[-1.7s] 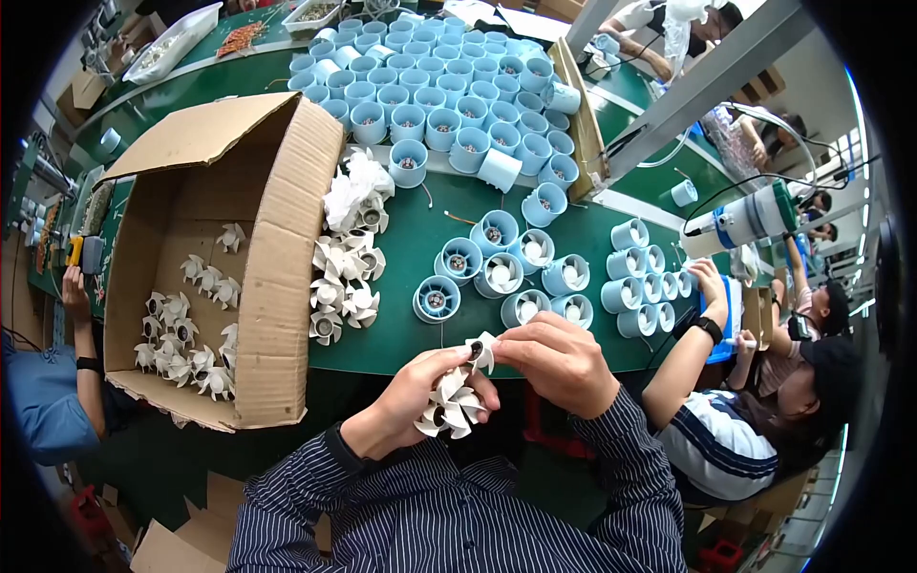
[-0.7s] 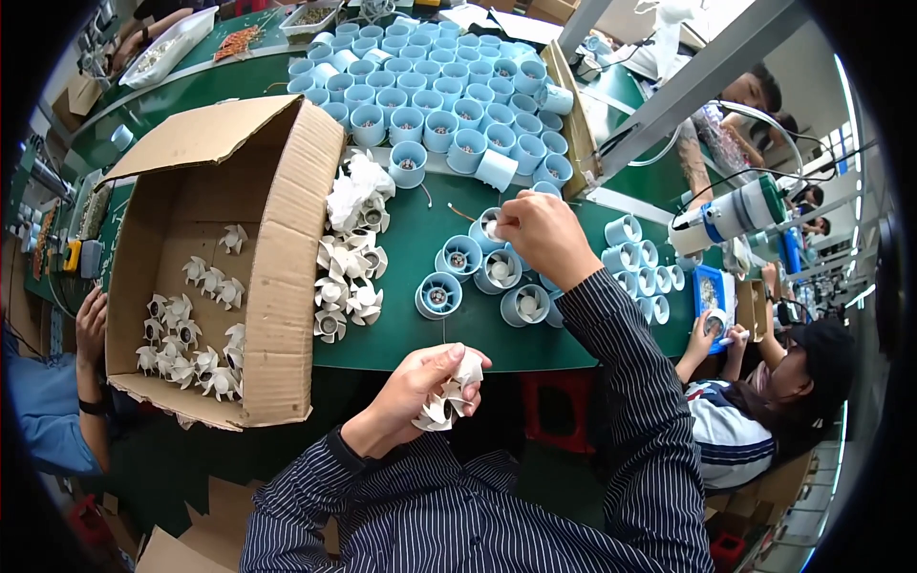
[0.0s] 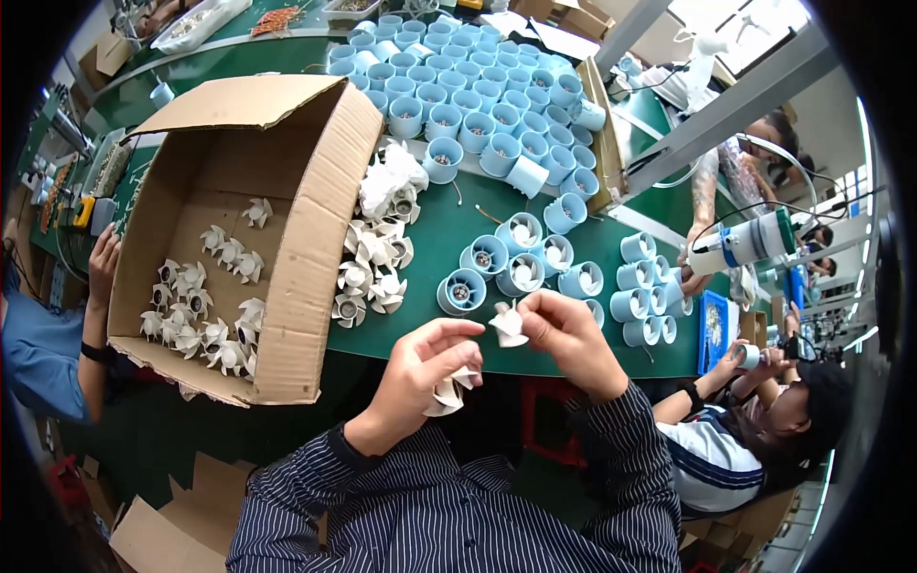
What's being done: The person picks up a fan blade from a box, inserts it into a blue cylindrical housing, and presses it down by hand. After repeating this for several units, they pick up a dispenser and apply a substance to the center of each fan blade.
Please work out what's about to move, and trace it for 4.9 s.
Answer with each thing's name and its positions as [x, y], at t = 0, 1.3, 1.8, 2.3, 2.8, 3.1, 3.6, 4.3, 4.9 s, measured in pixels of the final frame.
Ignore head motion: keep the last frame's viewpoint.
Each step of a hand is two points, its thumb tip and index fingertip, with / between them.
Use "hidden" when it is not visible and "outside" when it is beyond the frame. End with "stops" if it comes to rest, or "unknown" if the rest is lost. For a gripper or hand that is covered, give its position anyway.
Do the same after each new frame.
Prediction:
white fan blade: [521, 232] [521, 232] [521, 232] [521, 232] [521, 232] [521, 232] [521, 232] [558, 247] [627, 262]
white fan blade: [507, 325] [486, 251] [483, 256] [483, 256] [483, 256] [483, 256] [483, 256] [535, 268] [615, 287]
white fan blade: hidden [447, 345] [461, 339] [463, 294] [465, 293] [465, 293] [465, 293] [524, 312] [610, 326]
bunch of white fan blades: [450, 390] [426, 359] [429, 396] [409, 358] hidden hidden hidden hidden hidden
blue cylindrical housing: [520, 232] [520, 232] [520, 232] [520, 232] [520, 232] [520, 232] [520, 232] [557, 246] [625, 262]
blue cylindrical housing: [484, 256] [484, 256] [484, 256] [484, 256] [484, 256] [484, 256] [484, 256] [532, 267] [610, 286]
blue cylindrical housing: [461, 291] [461, 291] [461, 291] [461, 291] [461, 291] [461, 291] [461, 291] [525, 314] [612, 326]
blue cylindrical housing: [521, 274] [521, 274] [521, 274] [521, 274] [521, 274] [521, 274] [521, 274] [564, 300] [636, 311]
blue cylindrical housing: [553, 254] [553, 254] [553, 254] [553, 254] [553, 254] [553, 254] [553, 254] [586, 269] [647, 279]
blue cylindrical housing: [539, 311] [539, 311] [539, 311] [539, 311] [539, 311] [539, 311] [539, 311] [556, 340] [627, 353]
blue cylindrical housing: [582, 281] [582, 281] [582, 281] [582, 281] [582, 281] [582, 281] [582, 281] [609, 297] [658, 306]
blue cylindrical housing: [590, 312] [590, 312] [590, 312] [590, 312] [590, 312] [590, 312] [590, 312] [602, 327] [655, 339]
left hand: [469, 349]/[479, 327] [459, 362]/[463, 328] [459, 350]/[478, 345] [442, 351]/[437, 326] [428, 364]/[423, 318] [205, 266]/[199, 260] [464, 348]/[447, 272] [547, 273]/[532, 220] [617, 289]/[597, 238]
right hand: [507, 337]/[512, 332] [488, 249]/[496, 248] [481, 336]/[479, 325] [478, 280]/[482, 277] [500, 319]/[500, 309] [559, 350]/[560, 342] [583, 366]/[597, 343] [525, 355]/[601, 312] [590, 349]/[658, 345]

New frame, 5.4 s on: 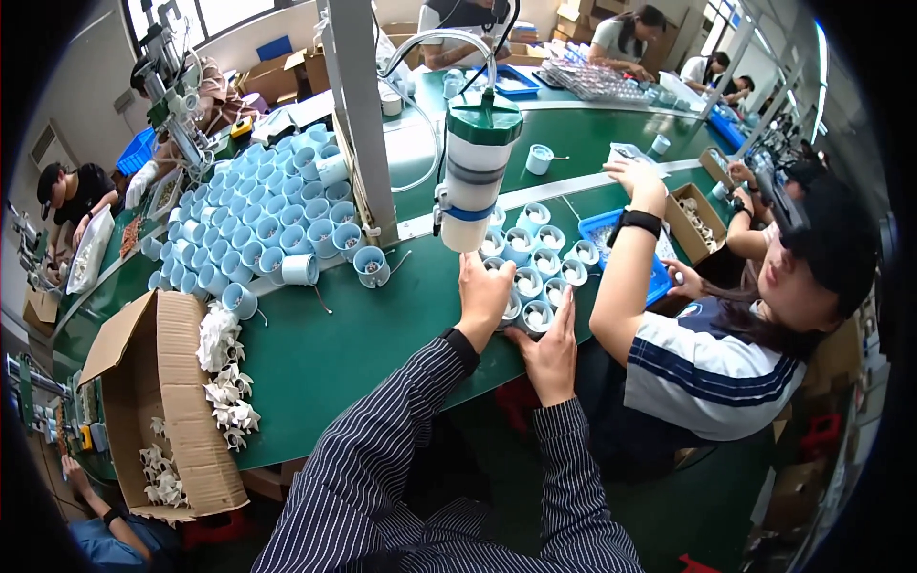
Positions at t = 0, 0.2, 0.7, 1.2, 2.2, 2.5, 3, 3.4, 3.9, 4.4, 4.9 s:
blue cylindrical housing: [371, 266] [371, 266] [371, 266] [363, 271] [322, 327] stops
blue cylindrical housing: hidden hidden hidden hidden [276, 266] [276, 266] [304, 281] [304, 306] stops
blue cylindrical housing: hidden hidden hidden hidden hidden hidden hidden [300, 244] [305, 273] [313, 295] [323, 320]
blue cylindrical housing: hidden hidden hidden hidden hidden hidden hidden hidden [334, 269] [351, 292] [370, 317]
left hand: [506, 262]/[471, 234] [480, 265]/[455, 245] [403, 400]/[398, 362] [329, 452]/[308, 416] [323, 430]/[309, 406] [301, 304]/[283, 276] [296, 296]/[301, 282] [291, 244]/[295, 227] [296, 252]/[298, 252] [304, 283]/[301, 280] [318, 308]/[321, 296]
right hand: [506, 328]/[571, 285] [525, 344]/[573, 309] [418, 374]/[423, 344] [358, 291]/[368, 268] [349, 288]/[340, 253] [356, 277]/[341, 250] [321, 224]/[322, 216] [329, 221]/[332, 221] [333, 250]/[335, 251] [346, 280]/[346, 277] [374, 305]/[365, 298]

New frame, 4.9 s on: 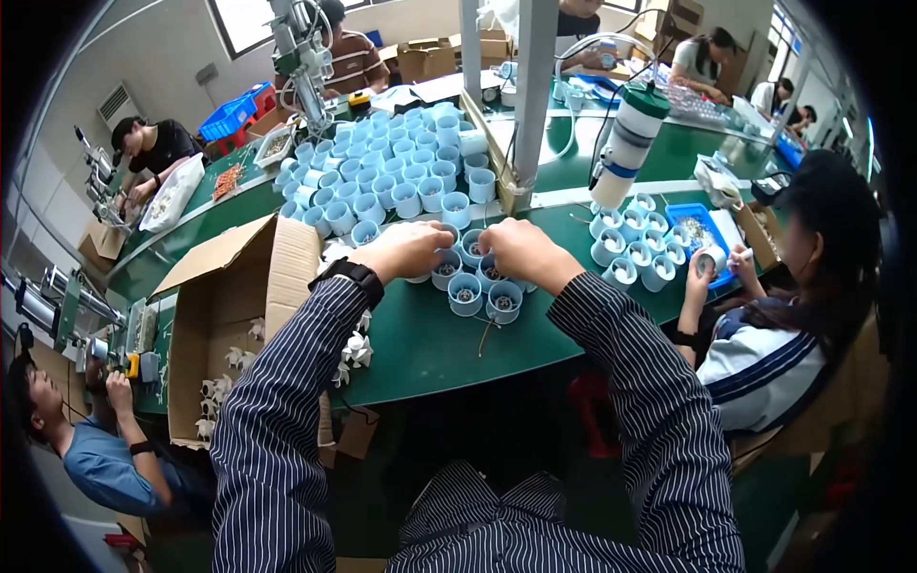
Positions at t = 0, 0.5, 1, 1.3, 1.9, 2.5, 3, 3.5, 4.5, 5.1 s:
blue cylindrical housing: [464, 294] [464, 294] [461, 328] [457, 338] [457, 338] [457, 338] [457, 338] [457, 338] [495, 318] [525, 301]
blue cylindrical housing: [504, 301] [504, 301] [511, 324] [512, 340] stops
blue cylindrical housing: [414, 271] [414, 271] [413, 290] stops
blue cylindrical housing: [446, 268] [446, 268] [447, 294] [469, 284] stops
blue cylindrical housing: [491, 272] [491, 272] [486, 304] [486, 313] [486, 313] [486, 313] [486, 313] [486, 313] [506, 284] [533, 267]
blue cylindrical housing: [444, 236] [441, 236] [441, 264] [436, 272] [436, 272] [436, 272] [436, 272] [436, 272] hidden hidden
blue cylindrical housing: [476, 246] [475, 243] [476, 271] [472, 275] [465, 254] [463, 252] [460, 251] [467, 252] hidden hidden
blue cylindrical housing: [456, 209] [456, 209] [456, 209] [455, 234] [456, 203] [454, 200] [437, 222] [431, 254] [471, 265] [500, 255]
left hand: [441, 257]/[445, 247] [442, 241]/[435, 217] [449, 269]/[438, 246] [460, 228]/[454, 214] [443, 188]/[442, 164] [445, 191]/[457, 173] [430, 209]/[437, 202] [425, 250]/[432, 241] [463, 247]/[465, 249] [462, 223]/[469, 204]
right hand: [498, 260]/[488, 253] [484, 234]/[490, 211] [472, 281]/[474, 254] [466, 274]/[472, 242] [464, 281]/[467, 255] [461, 281]/[469, 259] [458, 279]/[464, 258] [464, 275]/[469, 254] [487, 335]/[485, 284] [552, 342]/[579, 289]

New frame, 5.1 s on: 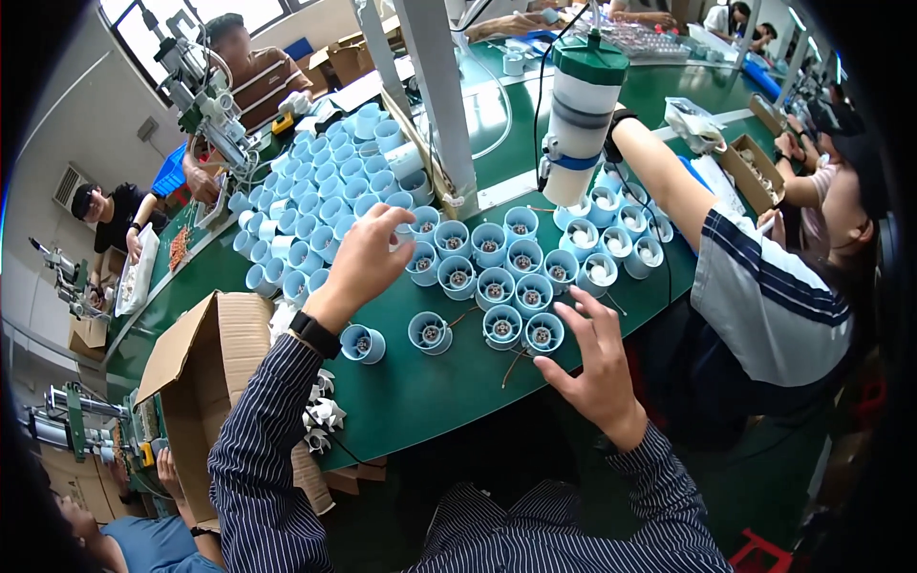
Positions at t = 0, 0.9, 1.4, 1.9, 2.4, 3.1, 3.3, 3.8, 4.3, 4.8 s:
blue cylindrical housing: [543, 334] [538, 314] [540, 295] stops
blue cylindrical housing: [362, 344] [362, 344] [362, 344] [362, 344] [361, 335] [401, 321] [403, 332] stops
blue cylindrical housing: [423, 225] [423, 260] stops
blue cylindrical housing: hidden hidden hidden hidden hidden hidden hidden hidden [329, 251] [339, 272]
left hand: [413, 251]/[417, 226] [427, 280]/[421, 259] [428, 280]/[419, 245] [421, 251]/[393, 224] [413, 375]/[387, 335] [433, 372]/[400, 318] [429, 377]/[395, 329] [371, 302]/[342, 272] [361, 258]/[338, 248] [329, 264]/[336, 250]
right hand: [536, 366]/[555, 305] [531, 335]/[553, 277] [546, 314]/[558, 271] [508, 214]/[507, 193] [507, 206]/[490, 185] [580, 272]/[573, 238] [567, 259]/[560, 228] [553, 279]/[550, 245] [541, 332]/[533, 314] [535, 346]/[525, 335]

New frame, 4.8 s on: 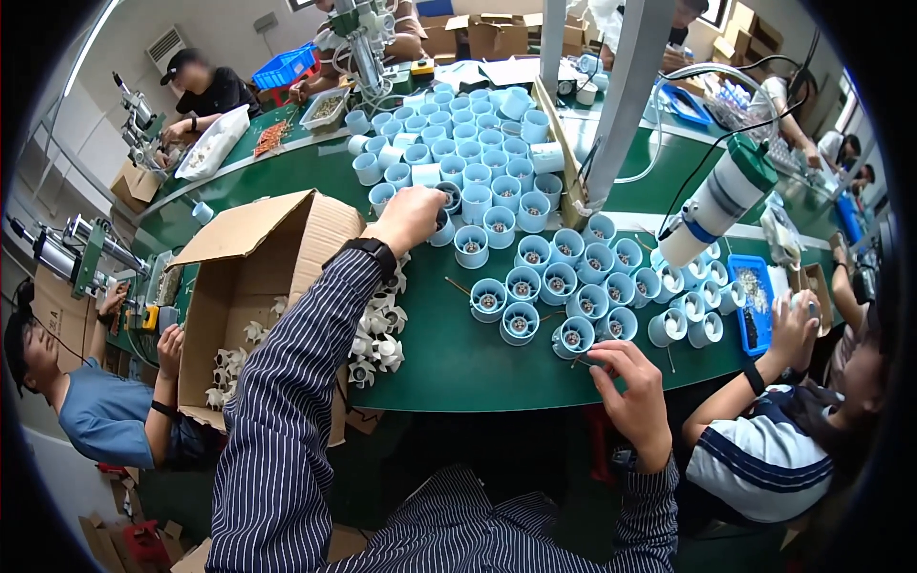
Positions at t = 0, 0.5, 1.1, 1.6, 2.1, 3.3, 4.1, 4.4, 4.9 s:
blue cylindrical housing: [440, 226] [468, 283] [468, 285] [468, 285] [468, 285] [468, 285] hidden hidden hidden
blue cylindrical housing: hidden hidden hidden hidden [512, 193] [453, 365] [457, 348] stops
blue cylindrical housing: hidden hidden hidden hidden [489, 213] [417, 392] [425, 363] [417, 349] [417, 349]
blue cylindrical housing: hidden hidden hidden hidden hidden [421, 332] [416, 317] [416, 317] [403, 312]
left hand: [428, 214]/[439, 205] [467, 266]/[479, 249] [505, 215]/[517, 199] [527, 219]/[537, 219] [478, 196]/[499, 192] [408, 372]/[429, 365] [431, 398]/[448, 364] [446, 448]/[451, 410] [449, 402]/[417, 354]
right hand: [597, 370]/[594, 356] [588, 375]/[586, 363] [589, 382]/[587, 371] [597, 390]/[594, 380] [589, 398]/[587, 388] [563, 414]/[558, 404] [518, 423]/[511, 413] [510, 399]/[502, 387] [443, 322]/[432, 299]

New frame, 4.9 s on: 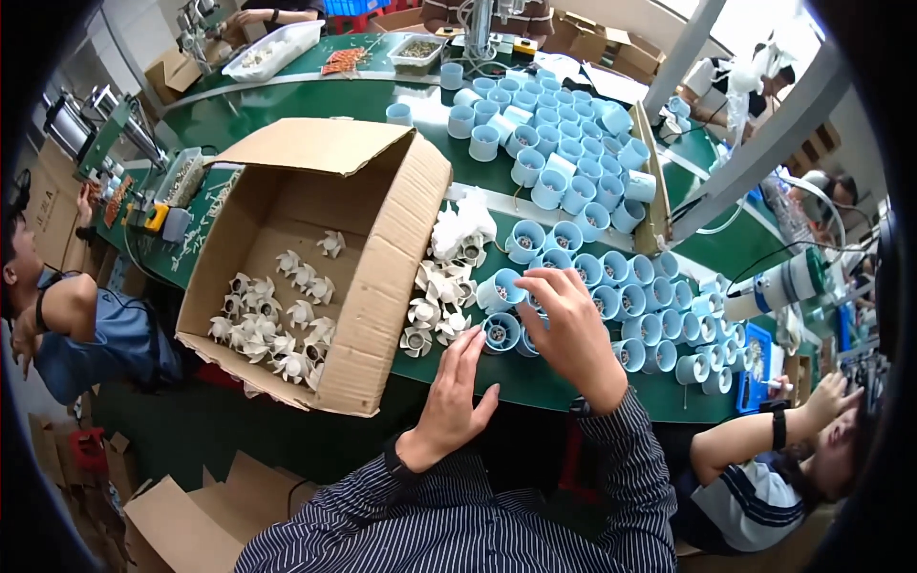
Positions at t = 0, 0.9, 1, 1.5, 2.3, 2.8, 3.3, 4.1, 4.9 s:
blue cylindrical housing: [500, 291] [505, 273] [502, 279] stops
blue cylindrical housing: hidden hidden hidden [588, 203] [568, 221] [551, 213] [592, 188] [562, 368] [557, 362]
blue cylindrical housing: hidden hidden hidden hidden hidden hidden [579, 153] [598, 374] [593, 373]
blue cylindrical housing: hidden hidden hidden hidden hidden hidden hidden [564, 403] [628, 386]
right hand: [523, 309]/[520, 283] [500, 261]/[517, 229] [494, 278]/[513, 244] [598, 215]/[586, 197] [580, 215]/[571, 191] [563, 199]/[552, 179] [605, 184]/[599, 171] [583, 407]/[573, 386] [643, 382]/[648, 372]

